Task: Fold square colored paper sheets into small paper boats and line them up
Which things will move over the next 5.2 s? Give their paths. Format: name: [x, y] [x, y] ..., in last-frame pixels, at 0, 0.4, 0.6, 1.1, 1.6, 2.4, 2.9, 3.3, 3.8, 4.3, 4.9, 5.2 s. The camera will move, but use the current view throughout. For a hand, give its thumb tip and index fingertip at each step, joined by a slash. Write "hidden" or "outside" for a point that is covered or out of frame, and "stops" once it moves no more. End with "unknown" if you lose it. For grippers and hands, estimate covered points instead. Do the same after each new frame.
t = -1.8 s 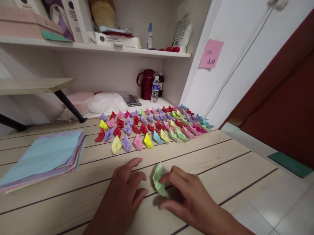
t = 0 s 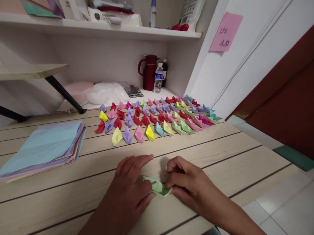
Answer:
light green paper boat: [158, 187] [156, 182] [156, 185] [154, 193] [153, 194] [150, 181] [151, 182] [152, 184] [152, 182] stops
left hand: [146, 185]/[147, 195] [146, 180]/[148, 190] [150, 189]/[146, 189] [120, 173]/[124, 177] [124, 193]/[124, 182] [140, 183]/[151, 159] [140, 189]/[141, 183] [143, 187]/[141, 191] [141, 190]/[143, 186] [141, 191]/[141, 195] [141, 188]/[143, 193] [140, 187]/[144, 191]
right hand: [172, 186]/[167, 192] [169, 191]/[160, 181] [173, 186]/[167, 194] [169, 190]/[158, 184] [166, 193]/[155, 168] [159, 193]/[153, 168] [157, 189]/[158, 185] [161, 183]/[163, 190] [161, 182]/[156, 179] [165, 179]/[160, 178] [167, 175]/[155, 171] [165, 176]/[160, 180]

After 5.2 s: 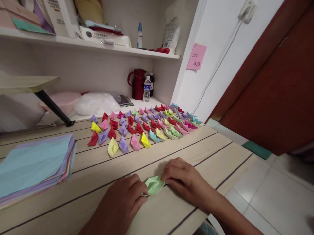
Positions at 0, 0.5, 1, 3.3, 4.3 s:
light green paper boat: [154, 185] [151, 184] [151, 186] [141, 176] [97, 158]
left hand: [142, 196]/[146, 199] [136, 190]/[138, 175] [120, 169]/[120, 174] [143, 200]/[136, 214] [138, 200]/[146, 201]
right hand: [165, 179]/[161, 184] [162, 188]/[160, 183] [162, 196]/[161, 189] [144, 195]/[148, 197] [97, 165]/[97, 167]

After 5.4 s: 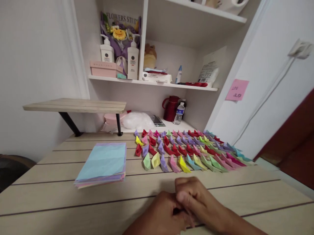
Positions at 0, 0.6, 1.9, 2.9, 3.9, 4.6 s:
light blue paper sheet: [104, 161] [104, 161] [108, 157] [110, 156] [109, 154] [102, 150]
left hand: [192, 219]/[201, 226] [193, 224]/outside [117, 190]/[120, 158] [115, 179]/[114, 153] [114, 169]/[115, 155] [106, 148]/[106, 145]
right hand: [180, 191]/[190, 210] [178, 189]/[190, 207] [166, 216]/[182, 230] [167, 215]/[182, 229] stops

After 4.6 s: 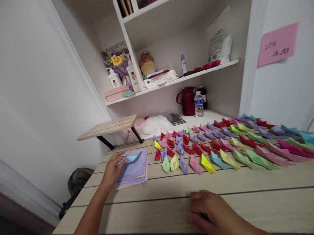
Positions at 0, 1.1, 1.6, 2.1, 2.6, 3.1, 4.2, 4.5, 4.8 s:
light blue paper sheet: [128, 159] outside outside [232, 224] stops
left hand: [128, 158]/[128, 155] outside unknown
right hand: [188, 216]/[204, 229] outside unknown

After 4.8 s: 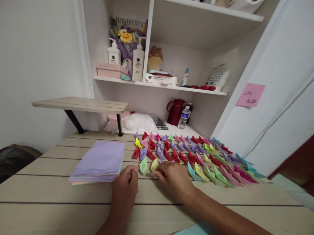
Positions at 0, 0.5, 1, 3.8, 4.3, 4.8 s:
light blue paper sheet: [196, 230] [196, 230] [196, 230] outside outside outside
right hand: [156, 171]/[159, 175] [143, 178]/[147, 172] [146, 174]/[148, 176] outside unknown

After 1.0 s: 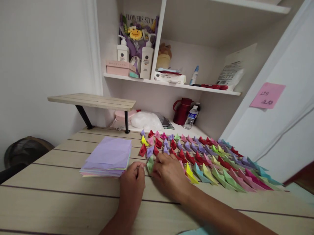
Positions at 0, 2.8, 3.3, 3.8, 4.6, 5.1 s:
light blue paper sheet: [197, 232] outside outside outside outside outside
right hand: [153, 171]/[155, 174] outside unknown

